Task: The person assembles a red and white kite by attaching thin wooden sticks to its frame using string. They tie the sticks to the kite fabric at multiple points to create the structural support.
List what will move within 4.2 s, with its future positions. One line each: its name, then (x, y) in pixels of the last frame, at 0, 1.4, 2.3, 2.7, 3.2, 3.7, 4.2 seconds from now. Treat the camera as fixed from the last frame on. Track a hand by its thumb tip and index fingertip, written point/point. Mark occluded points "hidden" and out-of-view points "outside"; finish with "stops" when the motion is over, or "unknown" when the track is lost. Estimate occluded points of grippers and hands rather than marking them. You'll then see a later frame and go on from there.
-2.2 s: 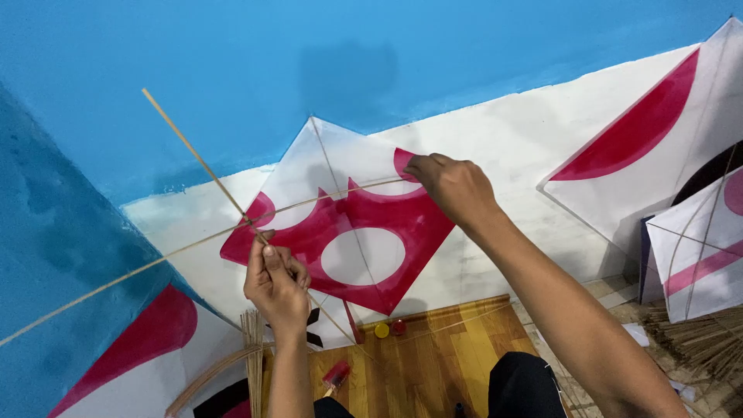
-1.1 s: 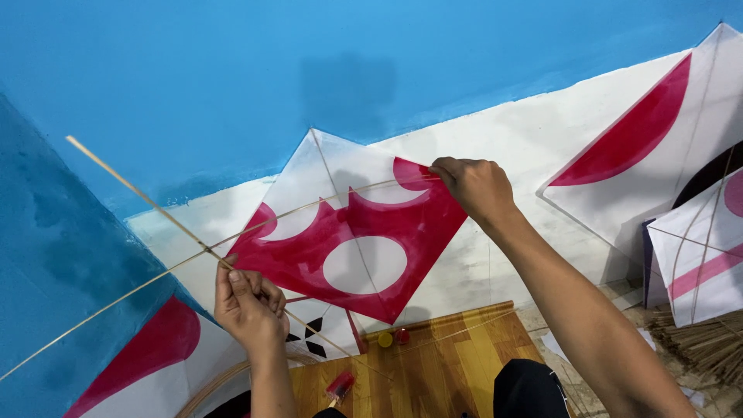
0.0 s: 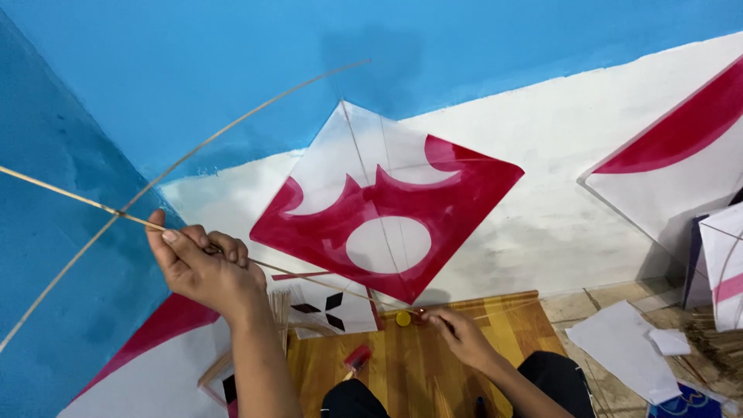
bamboo cross kite frame with string: (121, 214) (296, 286) (274, 355) (264, 359) (223, 375) (208, 402) (213, 401)
left hand: (166, 234)/(164, 211) (355, 286)/(339, 247) (304, 262)/(315, 250) (250, 228)/(264, 217) (271, 228)/(281, 223) (259, 250)/(270, 245) (258, 264)/(268, 259)
right hand: (432, 321)/(422, 316) (474, 229)/(466, 232) (454, 201)/(439, 192) (430, 301)/(416, 296) (383, 399)/(378, 361) outside/(355, 415) outside

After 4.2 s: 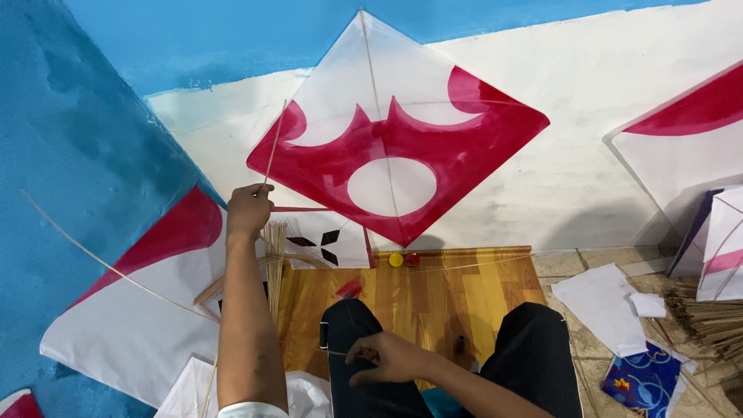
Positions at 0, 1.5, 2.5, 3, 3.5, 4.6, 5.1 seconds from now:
bamboo cross kite frame with string: (217, 322) (247, 203) (229, 207) (230, 209) (261, 173) (216, 214) (213, 220)
left hand: (262, 192)/(272, 188) (268, 179)/(268, 188) (224, 170)/(228, 207) (228, 176)/(226, 208) (350, 212)/(352, 192) (447, 184)/(452, 192) (454, 190)/(461, 195)
right hand: (352, 384)/(346, 365) (468, 215)/(472, 234) (495, 132)/(486, 110) (484, 132)/(474, 124) (480, 173)/(473, 168) (492, 180)/(487, 176) (481, 193)/(471, 168)

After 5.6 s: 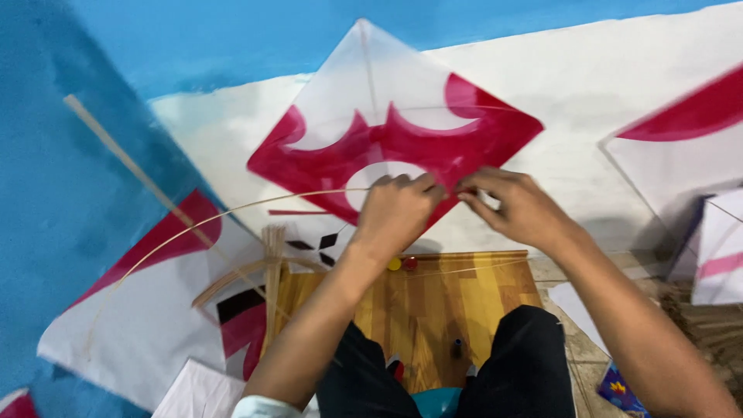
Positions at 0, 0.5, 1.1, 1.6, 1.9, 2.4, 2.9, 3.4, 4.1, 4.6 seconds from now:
left hand: (428, 194)/(438, 196) (416, 194)/(428, 197) (421, 205)/(425, 202) (424, 206)/(425, 203) (422, 206)/(426, 204) (419, 209)/(424, 210) (429, 204)/(431, 206) (423, 206)/(426, 202) (420, 210)/(424, 209) (415, 212)/(422, 212)
right hand: (462, 198)/(453, 192) (443, 203)/(438, 199) (450, 197)/(436, 197) (444, 196)/(433, 196) (439, 196)/(430, 198) (439, 194)/(431, 194) (435, 192)/(429, 189) (436, 194)/(428, 189) (431, 211)/(425, 209) (428, 210)/(422, 208)

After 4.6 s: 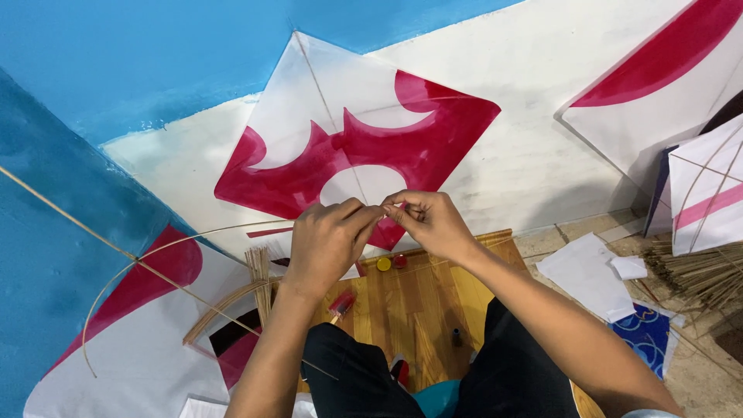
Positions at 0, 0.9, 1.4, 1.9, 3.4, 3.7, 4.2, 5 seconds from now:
bamboo cross kite frame with string: (136, 261) (125, 276) (135, 269) (60, 346) (85, 313) (80, 330) (82, 315) (84, 314)
left hand: (372, 216)/(380, 215) (368, 220)/(374, 218) (366, 222)/(367, 223) (358, 241)/(353, 237) (353, 239)/(358, 237) (350, 236)/(352, 235) (353, 241)/(354, 241) (353, 245)/(354, 244)
right hand: (387, 211)/(381, 210) (396, 213)/(382, 206) (385, 231)/(369, 220) (379, 237)/(358, 229) (371, 233)/(363, 238) (371, 241)/(361, 250) (370, 226)/(364, 233) (369, 227)/(369, 235)

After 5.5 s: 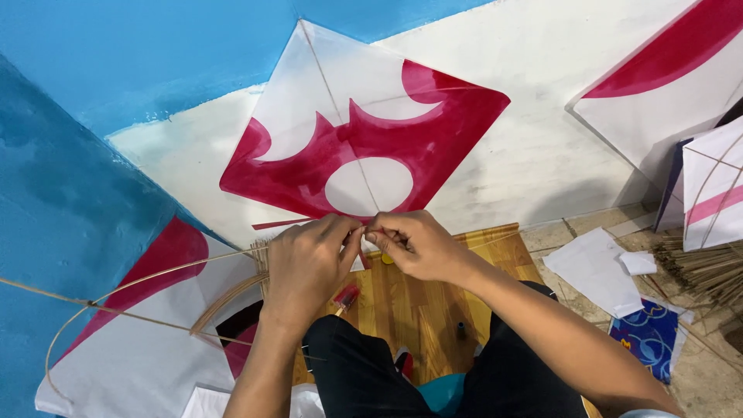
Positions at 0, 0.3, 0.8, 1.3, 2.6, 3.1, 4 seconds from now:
bamboo cross kite frame with string: (89, 304) (92, 305) (103, 279) (88, 311) (87, 317) (87, 320) (81, 335)
left hand: (355, 232)/(359, 232) (355, 231)/(358, 234) (359, 235)/(362, 236) (354, 231)/(356, 231) (353, 222)/(357, 221) (351, 210)/(348, 212) (350, 217)/(353, 214)
right hand: (369, 237)/(375, 249) (376, 233)/(373, 243) (376, 225)/(377, 237) (379, 227)/(377, 239) (367, 238)/(353, 242) (330, 340)/(328, 319) (329, 354)/(326, 358)

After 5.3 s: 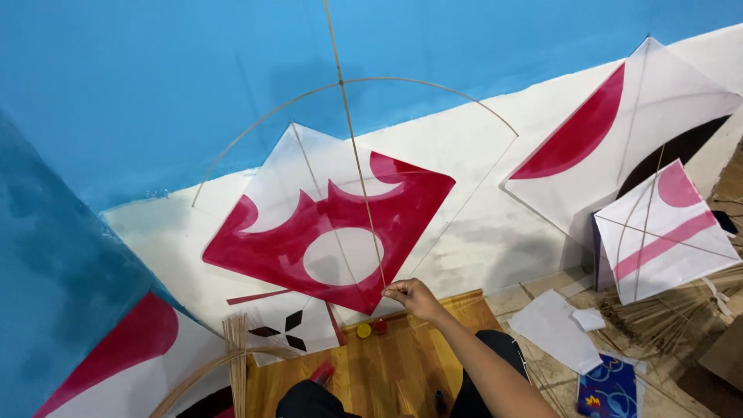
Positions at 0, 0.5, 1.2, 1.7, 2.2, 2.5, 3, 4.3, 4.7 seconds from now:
bamboo cross kite frame with string: (341, 82) (340, 92) (259, 147) (186, 231) (158, 286) (165, 307) (170, 310) (140, 331) (147, 339)
right hand: (382, 293)/(379, 295) (385, 298)/(382, 300) (347, 350)/(346, 352) (324, 406)/(321, 405) (438, 331)/(427, 333) (418, 290)/(422, 256) (392, 263)/(384, 271) (378, 268)/(384, 282) (378, 272)/(384, 286)

